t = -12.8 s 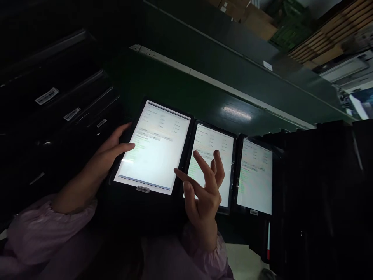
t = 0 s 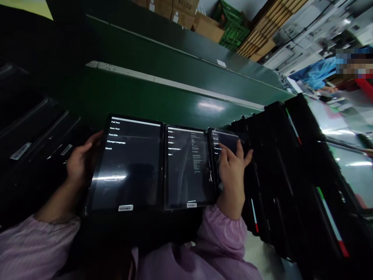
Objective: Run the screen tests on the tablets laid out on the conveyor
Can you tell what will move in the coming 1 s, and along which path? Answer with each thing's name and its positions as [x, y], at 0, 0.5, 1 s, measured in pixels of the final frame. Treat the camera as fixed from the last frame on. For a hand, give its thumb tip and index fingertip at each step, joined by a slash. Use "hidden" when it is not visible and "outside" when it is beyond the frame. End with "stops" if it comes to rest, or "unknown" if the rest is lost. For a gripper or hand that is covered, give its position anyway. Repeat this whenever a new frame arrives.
left hand: [96, 139]/[106, 133] [116, 129]/[112, 120] [106, 125]/[112, 116]
right hand: [227, 151]/[221, 146] [246, 156]/[238, 147] [251, 159]/[234, 149]

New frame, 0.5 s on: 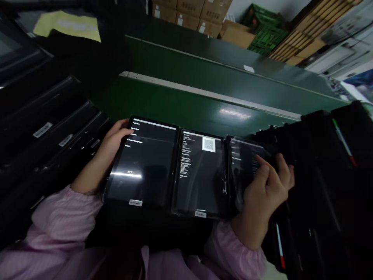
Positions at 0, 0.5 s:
left hand: [134, 128]/[133, 120] [127, 124]/[133, 117]

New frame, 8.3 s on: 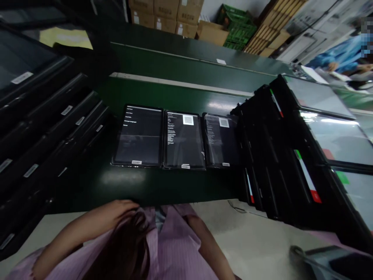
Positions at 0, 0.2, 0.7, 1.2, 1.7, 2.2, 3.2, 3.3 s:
blue pen: hidden hidden [204, 206] [73, 75] [44, 58] [80, 84] [87, 84] [85, 82]
blue pen cap: hidden hidden [237, 211] [63, 44] [100, 53] [100, 41] hidden hidden
yellow label sheet: [67, 37] [67, 37] [67, 37] [67, 37] [67, 37] [87, 41] [140, 95] [136, 92]
right hand: [186, 223]/[177, 214] [190, 223]/[182, 220] [220, 211]/[212, 211] [47, 50]/[63, 71] [91, 35]/[93, 43] [92, 34]/[104, 49] [162, 97]/[154, 105] [162, 94]/[157, 97]

